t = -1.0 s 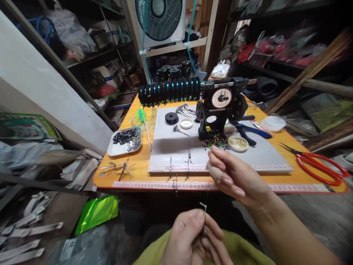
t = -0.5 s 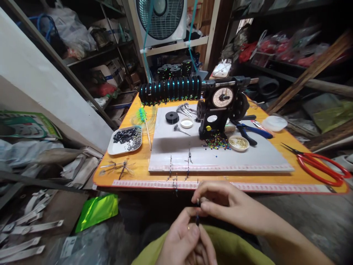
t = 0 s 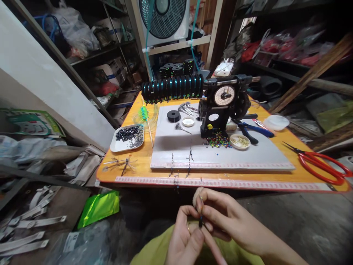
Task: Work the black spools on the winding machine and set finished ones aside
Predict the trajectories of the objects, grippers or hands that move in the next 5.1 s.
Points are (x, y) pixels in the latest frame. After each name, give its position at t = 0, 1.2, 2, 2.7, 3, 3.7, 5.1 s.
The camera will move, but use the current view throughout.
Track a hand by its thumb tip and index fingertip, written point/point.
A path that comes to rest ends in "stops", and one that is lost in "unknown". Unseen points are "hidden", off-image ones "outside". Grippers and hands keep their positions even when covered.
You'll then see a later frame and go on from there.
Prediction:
left hand: (199, 228)/(199, 222) (202, 232)/(204, 221) (202, 230)/(203, 220) (209, 177)/(221, 192) (205, 182)/(217, 199) (201, 197)/(216, 213) unknown
right hand: (200, 208)/(201, 215) (205, 204)/(203, 209) (206, 201)/(205, 207) (235, 156)/(214, 148) (213, 141)/(221, 166) (210, 142)/(215, 164) (186, 64)/(191, 80)

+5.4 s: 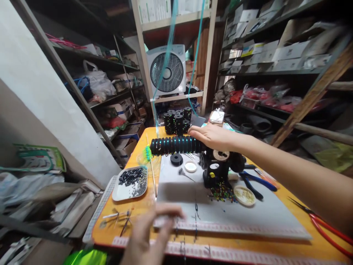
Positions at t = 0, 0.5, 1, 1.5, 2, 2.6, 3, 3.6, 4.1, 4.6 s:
row of black spools on spindle: (176, 145) (178, 146) (170, 148) (174, 148) (179, 148) (182, 144) (182, 144) (187, 145) (178, 146) (185, 144)
left hand: (168, 197)/(174, 186) (176, 129)/(175, 133) (177, 128)/(175, 135) (178, 127)/(177, 133) (176, 126)/(176, 130) (176, 124)/(180, 125) (177, 129)/(176, 136) (184, 132)/(180, 138) (183, 130)/(183, 136) (183, 129)/(181, 133)
right hand: (190, 134)/(191, 138) (193, 129)/(191, 132) (194, 150)/(180, 147) (194, 144)/(184, 141) (197, 173)/(187, 172) (187, 132)/(200, 139) (188, 129)/(191, 136) (184, 131)/(197, 136) (200, 137)/(197, 135) (208, 129)/(202, 126)

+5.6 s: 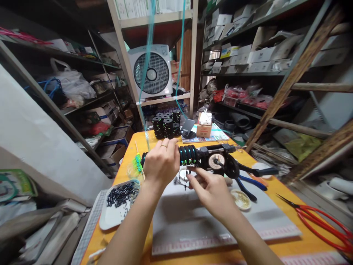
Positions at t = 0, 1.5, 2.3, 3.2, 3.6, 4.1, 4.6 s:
row of black spools on spindle: (182, 156) (172, 159) (180, 156) (184, 156) (181, 156) stops
left hand: (177, 147)/(178, 142) (175, 136)/(175, 139) (172, 155)/(181, 144) (174, 150)/(189, 145) (175, 146)/(186, 144) stops
right hand: (190, 178)/(189, 176) (187, 144)/(189, 150) (202, 148)/(187, 148) (229, 216)/(226, 216) (201, 147)/(201, 140) (193, 144)/(192, 140) (194, 143)/(194, 138)

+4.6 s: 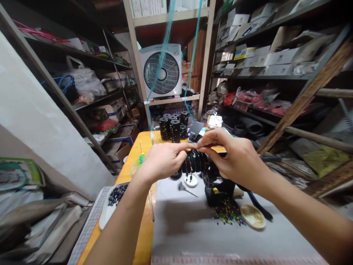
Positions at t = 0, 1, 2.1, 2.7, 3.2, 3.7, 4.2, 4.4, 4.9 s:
left hand: (182, 151)/(196, 147) (183, 151)/(194, 149) (184, 150)/(190, 151) (184, 152)/(193, 152) (184, 152)/(192, 152) (184, 152)/(192, 152) (184, 153)/(192, 152) (185, 153)/(192, 152) (184, 151)/(183, 150)
right hand: (205, 149)/(205, 143) (208, 152)/(212, 147) (230, 221)/(229, 225) (230, 216)/(225, 218) (206, 155)/(206, 151) (204, 158)/(204, 156) (206, 162)/(207, 163) (207, 167)/(204, 169) (228, 207)/(215, 203)

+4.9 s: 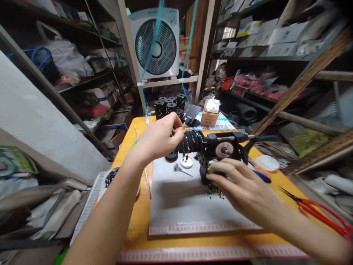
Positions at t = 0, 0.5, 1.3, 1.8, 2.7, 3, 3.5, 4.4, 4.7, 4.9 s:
row of black spools on spindle: (186, 142) (179, 142) (172, 141) (171, 141) (170, 141) (170, 141) (177, 142) (177, 141) (186, 142) (186, 141)
left hand: (181, 130)/(180, 130) (170, 132)/(181, 134) (179, 153)/(175, 133) (179, 153)/(174, 134) (180, 154)/(176, 134) (178, 150)/(175, 134) (179, 154)/(174, 133) (181, 149)/(178, 128) (180, 155)/(186, 130) (180, 154)/(186, 131)
right hand: (222, 182)/(210, 179) (214, 195)/(212, 199) (185, 132)/(184, 126) (182, 132)/(181, 131) (187, 142)/(181, 144) (183, 153)/(177, 148) (216, 182)/(204, 183) (214, 191)/(214, 193) (220, 193)/(215, 194) (221, 190)/(215, 191)

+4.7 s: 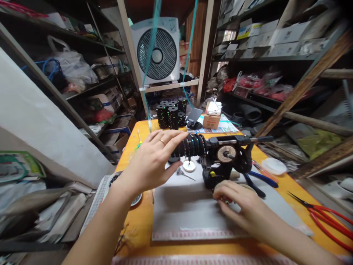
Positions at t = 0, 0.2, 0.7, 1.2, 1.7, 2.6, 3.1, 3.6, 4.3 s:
row of black spools on spindle: (186, 146) (186, 145) (176, 146) stops
left hand: (181, 160)/(186, 135) (181, 158)/(186, 135) (182, 159)/(182, 137) stops
right hand: (224, 199)/(218, 200) (224, 196)/(218, 196) (201, 145)/(202, 138) (189, 143)/(189, 142) (191, 141)/(189, 139) (192, 148)/(183, 147) (197, 151)/(181, 145) (191, 149)/(184, 147) (188, 145)/(184, 144)

